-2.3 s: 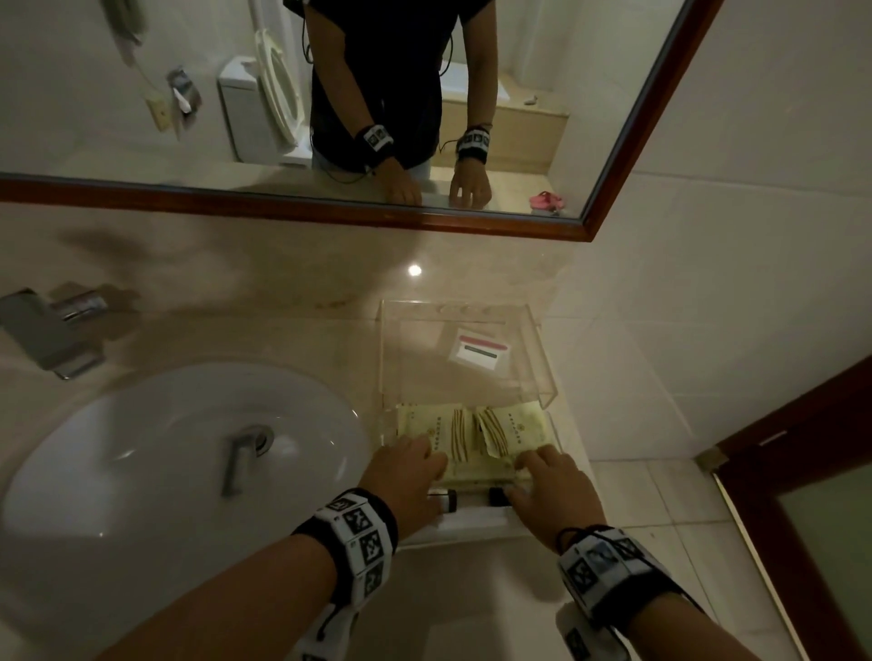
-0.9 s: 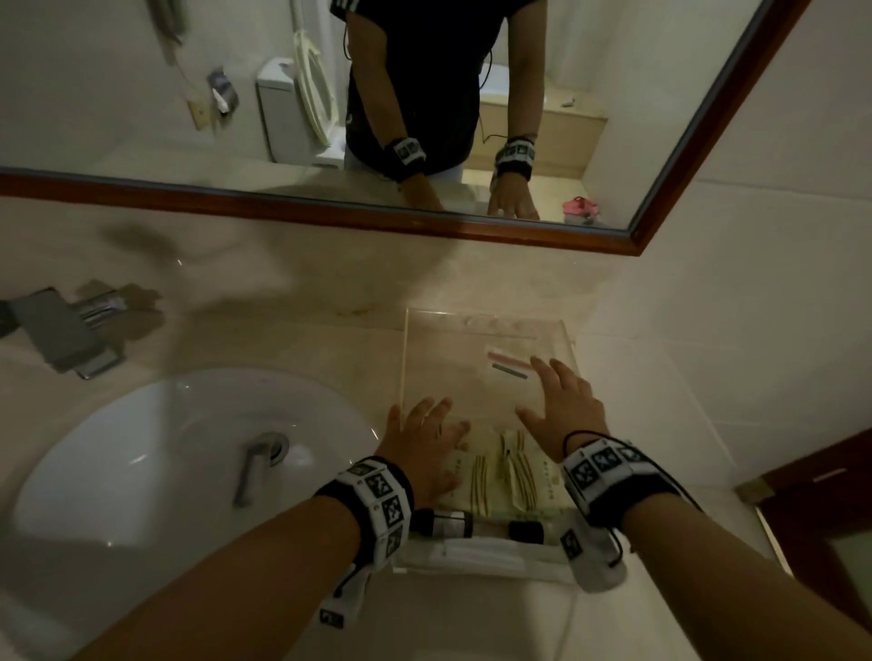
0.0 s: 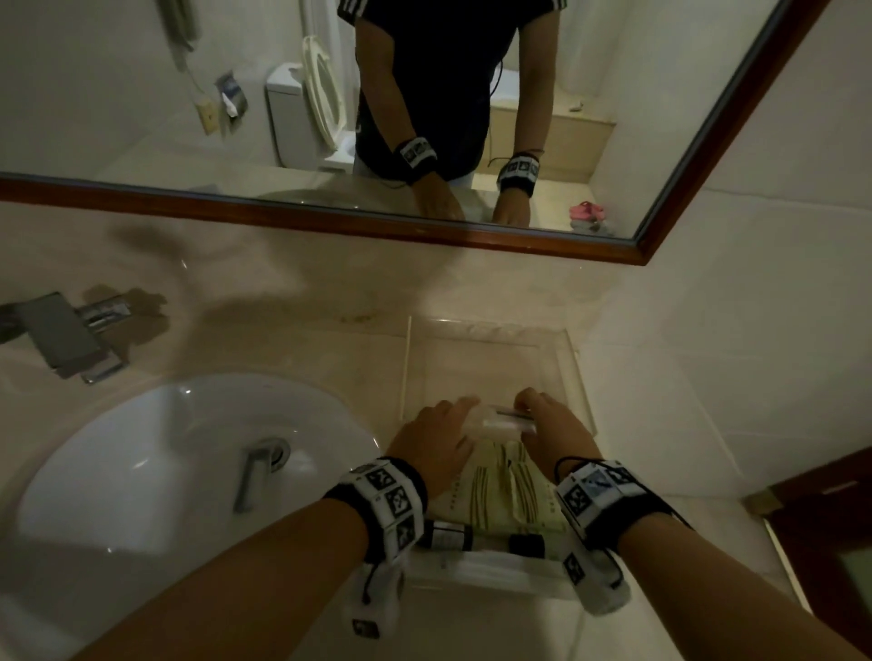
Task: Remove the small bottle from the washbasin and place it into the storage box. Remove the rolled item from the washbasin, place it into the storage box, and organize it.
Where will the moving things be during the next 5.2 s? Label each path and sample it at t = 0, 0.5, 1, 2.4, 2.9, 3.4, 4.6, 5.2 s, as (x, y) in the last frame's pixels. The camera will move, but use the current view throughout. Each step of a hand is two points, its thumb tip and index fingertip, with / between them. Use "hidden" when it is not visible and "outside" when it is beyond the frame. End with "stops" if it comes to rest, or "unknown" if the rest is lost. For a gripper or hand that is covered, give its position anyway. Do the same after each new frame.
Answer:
small white packet with red stripe: (501, 416) (495, 442) (440, 498) (452, 498) stops
razor in translucent wrapper: (252, 478) (252, 478) (252, 478) (252, 478) (254, 483) (252, 478) (531, 537) (506, 517)
left hand: (474, 431)/(481, 392) (468, 432)/(473, 426) (416, 494)/(429, 483) (197, 459)/(215, 446) (270, 454)/(270, 441) (236, 458)/(254, 444) (500, 535)/(496, 500) (483, 513)/(489, 467)
right hand: (527, 428)/(517, 408) (507, 466)/(502, 456) (455, 528)/(453, 485) (246, 481)/(265, 480) (245, 486)/(267, 477) (263, 468)/(281, 474) (592, 523)/(591, 493) (528, 499)/(535, 463)

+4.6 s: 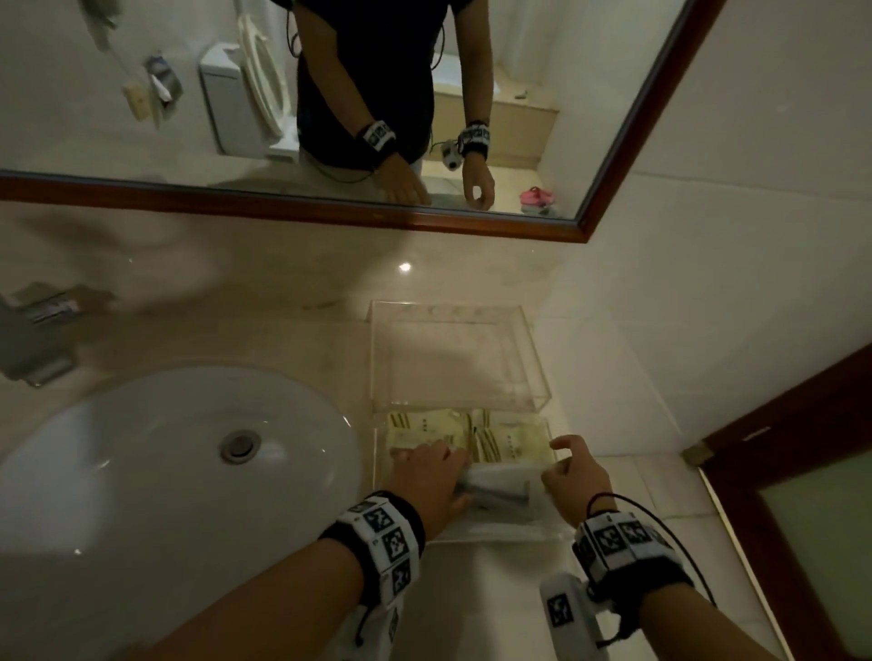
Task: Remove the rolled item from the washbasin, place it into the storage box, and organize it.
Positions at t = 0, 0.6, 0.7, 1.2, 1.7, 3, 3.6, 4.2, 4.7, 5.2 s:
razor in translucent wrapper: (497, 492) (476, 476) (469, 477) (464, 473) (476, 479) (475, 477) (497, 459) stops
clear acrylic toiletry tray: (473, 477) (473, 477) (473, 477) (473, 477) (473, 477) (473, 477) (473, 477) (461, 469) (466, 464) (462, 462)
left hand: (470, 492)/(464, 463) (454, 475)/(457, 434) (452, 474)/(453, 431) (445, 462)/(445, 426) (446, 523)/(438, 496) (466, 536)/(441, 471) (420, 461)/(396, 422) (374, 456)/(365, 478) (379, 453)/(372, 475) (431, 434)/(425, 393)
right hand: (550, 474)/(548, 449) (493, 458)/(498, 427) (483, 457)/(487, 421) (478, 454)/(496, 412) (493, 491)/(490, 450) (484, 519)/(474, 461) (546, 468)/(555, 434) (548, 473)/(546, 486) (553, 461)/(551, 475) (515, 445)/(521, 407)

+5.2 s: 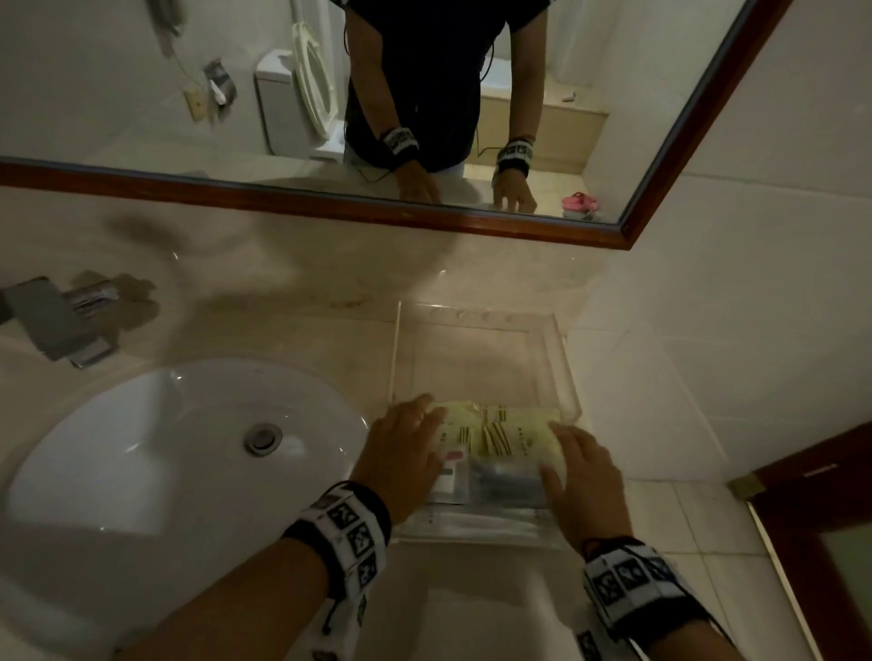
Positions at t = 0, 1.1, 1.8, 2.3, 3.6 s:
clear acrylic toiletry tray: (481, 476) (483, 475) (477, 457) (478, 453) (475, 362)
left hand: (447, 444)/(445, 400) (397, 444)/(389, 466) (396, 421)/(387, 426) (401, 569)/(434, 481) (423, 405)/(442, 368)
right hand: (538, 463)/(548, 422) (579, 471)/(574, 482) (566, 454)/(579, 445) (522, 544)/(510, 469) (520, 413)/(513, 374)

